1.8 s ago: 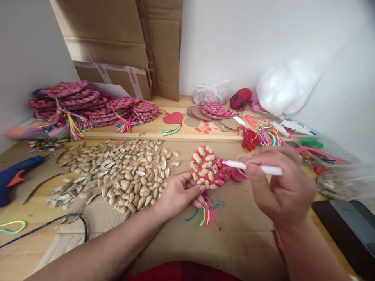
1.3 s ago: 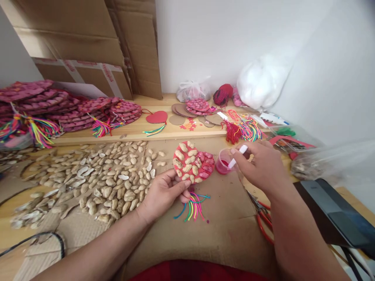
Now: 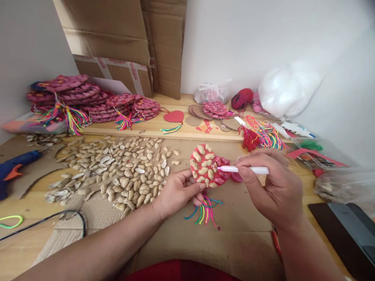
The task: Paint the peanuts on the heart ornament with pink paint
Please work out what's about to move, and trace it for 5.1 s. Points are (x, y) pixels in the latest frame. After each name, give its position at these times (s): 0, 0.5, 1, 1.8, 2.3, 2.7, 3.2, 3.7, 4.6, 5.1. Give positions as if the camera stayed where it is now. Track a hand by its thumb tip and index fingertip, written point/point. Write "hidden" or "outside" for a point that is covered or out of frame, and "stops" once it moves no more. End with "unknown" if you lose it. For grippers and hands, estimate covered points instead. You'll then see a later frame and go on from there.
white paint brush pen: (243, 169) (243, 168) (236, 173) (227, 176) (228, 175) (233, 172) (233, 173) (229, 175) (233, 175) (232, 175)
right hand: (241, 168)/(240, 167) (242, 166)/(240, 166) (232, 172)/(231, 170) (223, 175)/(224, 175) (222, 174)/(224, 173) (226, 173)/(227, 172) (230, 172)/(229, 171) (226, 175)/(227, 175) (229, 174)/(230, 174) (229, 174)/(229, 174)

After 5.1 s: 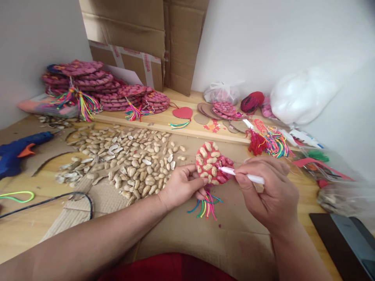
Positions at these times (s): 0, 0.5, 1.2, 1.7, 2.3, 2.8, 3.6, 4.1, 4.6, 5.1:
peanut-covered heart ornament with tassel: (212, 164) (214, 163) (214, 163) (214, 163) (216, 163) (217, 165) stops
white paint brush pen: (241, 175) (262, 172) (259, 171) (259, 170) (275, 166) (258, 172) (264, 175) (262, 171) (259, 173) (267, 174)
right hand: (239, 174)/(238, 174) (257, 170)/(257, 169) (256, 163)/(261, 173) (256, 163)/(259, 169) (272, 161)/(273, 163) (256, 170)/(253, 169) (261, 171)/(259, 172) (260, 171)/(258, 172) (258, 172)/(256, 172) (264, 171)/(261, 172)

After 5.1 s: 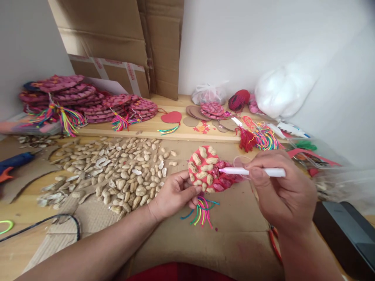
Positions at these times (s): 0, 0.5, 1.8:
white paint brush pen: (252, 172) (249, 171) (242, 173)
right hand: (249, 169)/(246, 170) (247, 171)/(246, 172) (239, 174)/(238, 173)

